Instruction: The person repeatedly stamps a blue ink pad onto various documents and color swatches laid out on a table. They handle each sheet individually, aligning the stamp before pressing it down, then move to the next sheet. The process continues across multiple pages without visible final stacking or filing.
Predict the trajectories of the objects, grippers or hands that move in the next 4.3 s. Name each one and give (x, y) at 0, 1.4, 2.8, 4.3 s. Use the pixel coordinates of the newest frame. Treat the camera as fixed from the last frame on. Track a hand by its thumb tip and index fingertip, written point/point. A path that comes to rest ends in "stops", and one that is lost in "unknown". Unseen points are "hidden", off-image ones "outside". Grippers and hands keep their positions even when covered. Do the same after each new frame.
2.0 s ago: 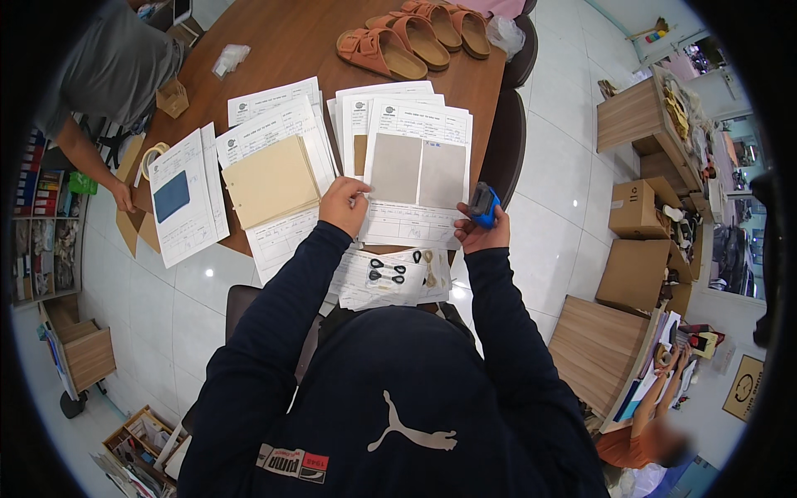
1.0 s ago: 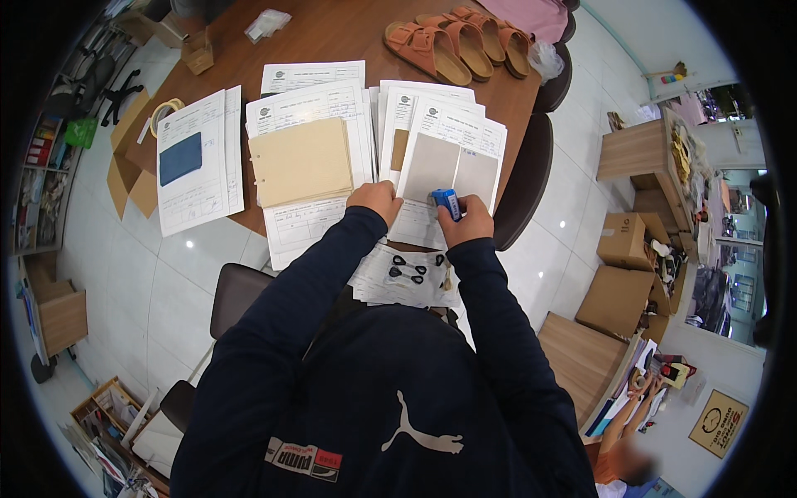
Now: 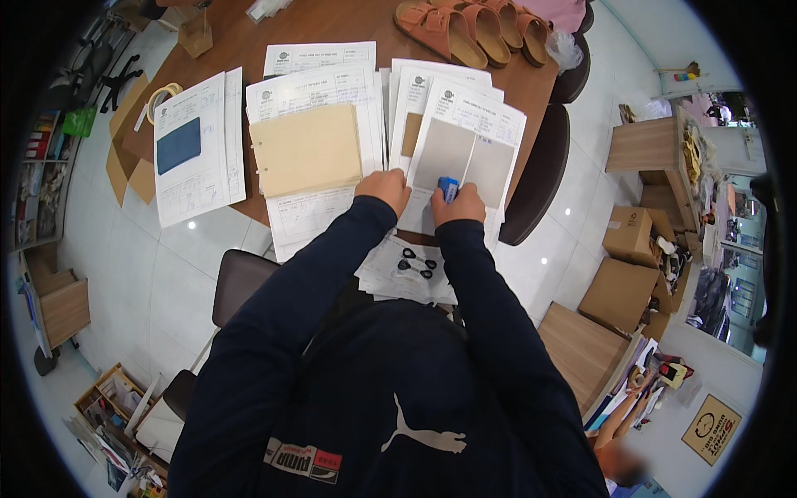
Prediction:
blue self-inking stamp: (447, 189) (546, 201) (504, 197) (506, 167)
sheet with two grey swatches: (462, 166) (307, 40) (190, 147) (190, 147)
left hand: (407, 189)/(399, 188) (267, 119)/(244, 107) (435, 178)/(446, 167) (416, 191)/(400, 175)
right hand: (437, 190)/(458, 197) (565, 206)/(548, 197) (504, 205)/(517, 199) (516, 170)/(509, 175)

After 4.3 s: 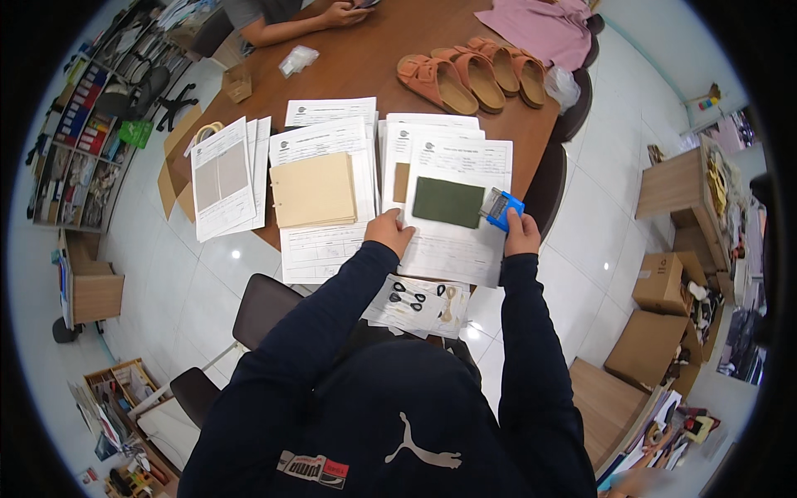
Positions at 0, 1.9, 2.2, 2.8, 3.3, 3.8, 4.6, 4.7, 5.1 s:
blue self-inking stamp: (501, 209) (481, 199) (498, 192) (494, 196) (498, 190) (484, 226) (518, 238) (515, 237) (506, 226)
sheet with dark green swatch: (453, 209) (221, 185) (221, 185) hidden hidden hidden hidden hidden hidden
sheet with brown swatch: (402, 183) (435, 182) (449, 175) (231, 149) (219, 182) stops
left hand: (412, 232)/(399, 218) (426, 260)/(419, 229) (419, 236)/(405, 214) (208, 197)/(196, 192) (257, 182)/(247, 165) (423, 258)/(432, 226) (441, 205)/(439, 203) (431, 193)/(429, 194) (406, 196)/(405, 198)
right hand: (510, 212)/(505, 218) (490, 191)/(490, 198) (508, 190)/(505, 196) (501, 195)/(502, 192) (500, 199)/(513, 189) (480, 227)/(498, 226) (517, 241)/(527, 242) (515, 240)/(525, 239) (508, 231)/(518, 228)

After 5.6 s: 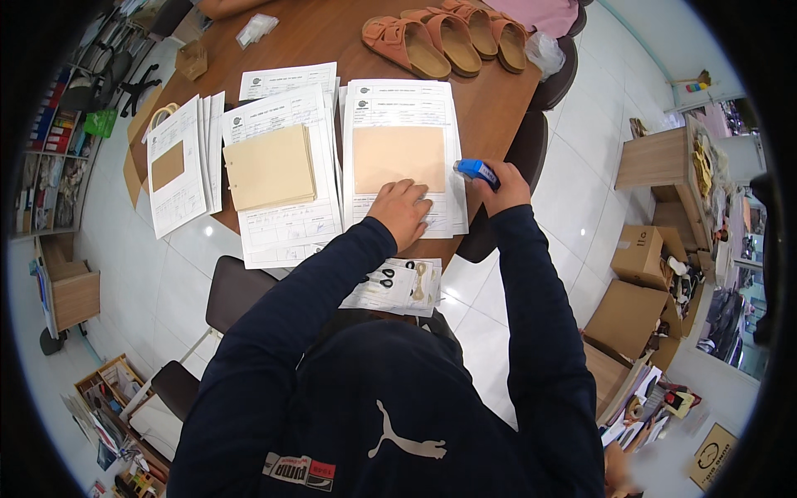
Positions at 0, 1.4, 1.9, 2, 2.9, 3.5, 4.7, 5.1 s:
blue self-inking stamp: (474, 172) (459, 149) (453, 148) (460, 146) (447, 180) (460, 175) (498, 203) (483, 189)
sheet with peach swatch: (400, 161) (400, 161) (400, 161) (400, 161) (400, 161) (398, 160) (152, 166) (182, 170)
right hand: (478, 182)/(487, 165) (457, 148)/(476, 149) (451, 147)/(469, 150) (460, 146)/(476, 149) (457, 175)/(462, 179) (471, 172)/(468, 176) (512, 202)/(505, 197) (483, 192)/(495, 188)

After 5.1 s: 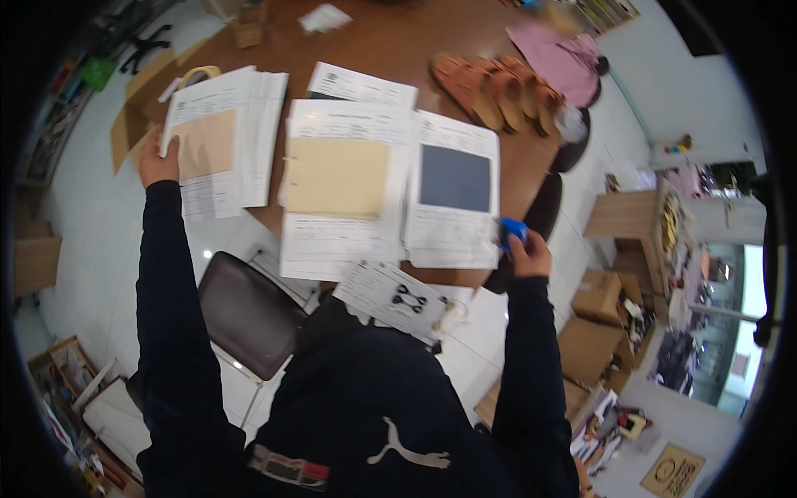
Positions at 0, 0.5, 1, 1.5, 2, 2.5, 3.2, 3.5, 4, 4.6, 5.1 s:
blue self-inking stamp: (509, 233) (502, 216) (496, 215) (507, 194) (498, 185) (489, 182) (501, 210) (489, 208) (469, 215) (508, 225) (548, 269)
sheet with slate blue swatch: (453, 187) (453, 187) (453, 187) (451, 190) (446, 189) (446, 189) (446, 189) (446, 189) (446, 189) (473, 204) (468, 198)
left hand: (176, 138)/(159, 129) (443, 254)/(455, 224) (438, 241)/(450, 208) (437, 238)/(449, 205) unknown
right hand: (511, 236)/(518, 233) (502, 217)/(513, 214) (496, 219)/(507, 216) (510, 200)/(518, 191) (498, 182)/(508, 186) (485, 186)/(497, 190) (512, 209)/(503, 213) (499, 208)/(490, 211) (477, 215)/(480, 217) (519, 229)/(514, 231) (567, 274)/(551, 255)

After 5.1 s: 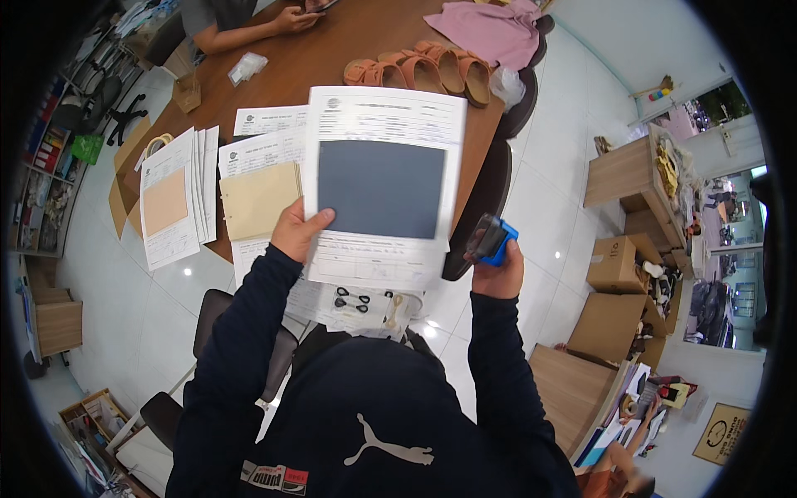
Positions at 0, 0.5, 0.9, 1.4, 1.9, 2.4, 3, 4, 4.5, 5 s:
blue self-inking stamp: (491, 240) (488, 255) (481, 253) (458, 243) (424, 226) (388, 231) (387, 233) (383, 235) (445, 232) (426, 236)
sheet with slate blue swatch: (381, 189) (350, 215) (353, 211) (355, 208) stops
left hand: (328, 212)/(332, 197) (316, 228)/(316, 218) (320, 229)/(303, 204) (377, 261)/(375, 221) (371, 238)/(366, 229) (372, 214)/(367, 206) (374, 216)/(371, 207) (375, 215)/(371, 206) (303, 217)/(293, 223) (325, 228)/(323, 227)
right hand: (514, 241)/(492, 224) (500, 249)/(474, 241) (495, 244)/(467, 238) (479, 234)/(445, 229) (433, 233)/(440, 217) (399, 239)/(394, 221) (401, 240)/(392, 223) (394, 241)/(393, 229) (459, 232)/(449, 230) (443, 237)/(429, 237)

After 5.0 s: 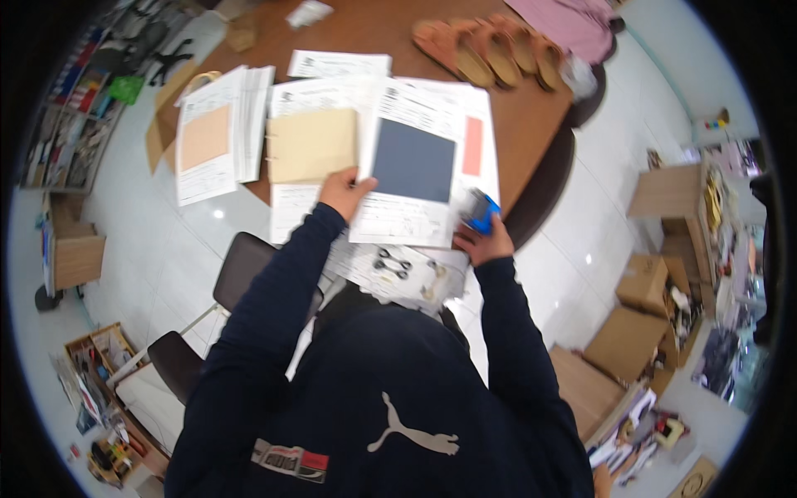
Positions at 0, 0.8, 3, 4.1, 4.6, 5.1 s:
blue self-inking stamp: (477, 210) (486, 197) (495, 189) (528, 209) (469, 175) (532, 194)
sheet with slate blue swatch: (411, 163) (197, 133) (183, 147) stops
sheet with coral pink swatch: (472, 148) (472, 148) (439, 160) (482, 173) (276, 71) (218, 130)
left hand: (375, 183)/(373, 181) (193, 128)/(178, 121) (420, 214)/(402, 188) (437, 202)/(438, 194) (228, 154)/(226, 140) (183, 174)/(171, 163)
right hand: (495, 214)/(479, 212) (489, 202)/(500, 192) (502, 191)/(497, 192) (542, 213)/(533, 211) (487, 180)/(472, 155) (535, 194)/(540, 194)

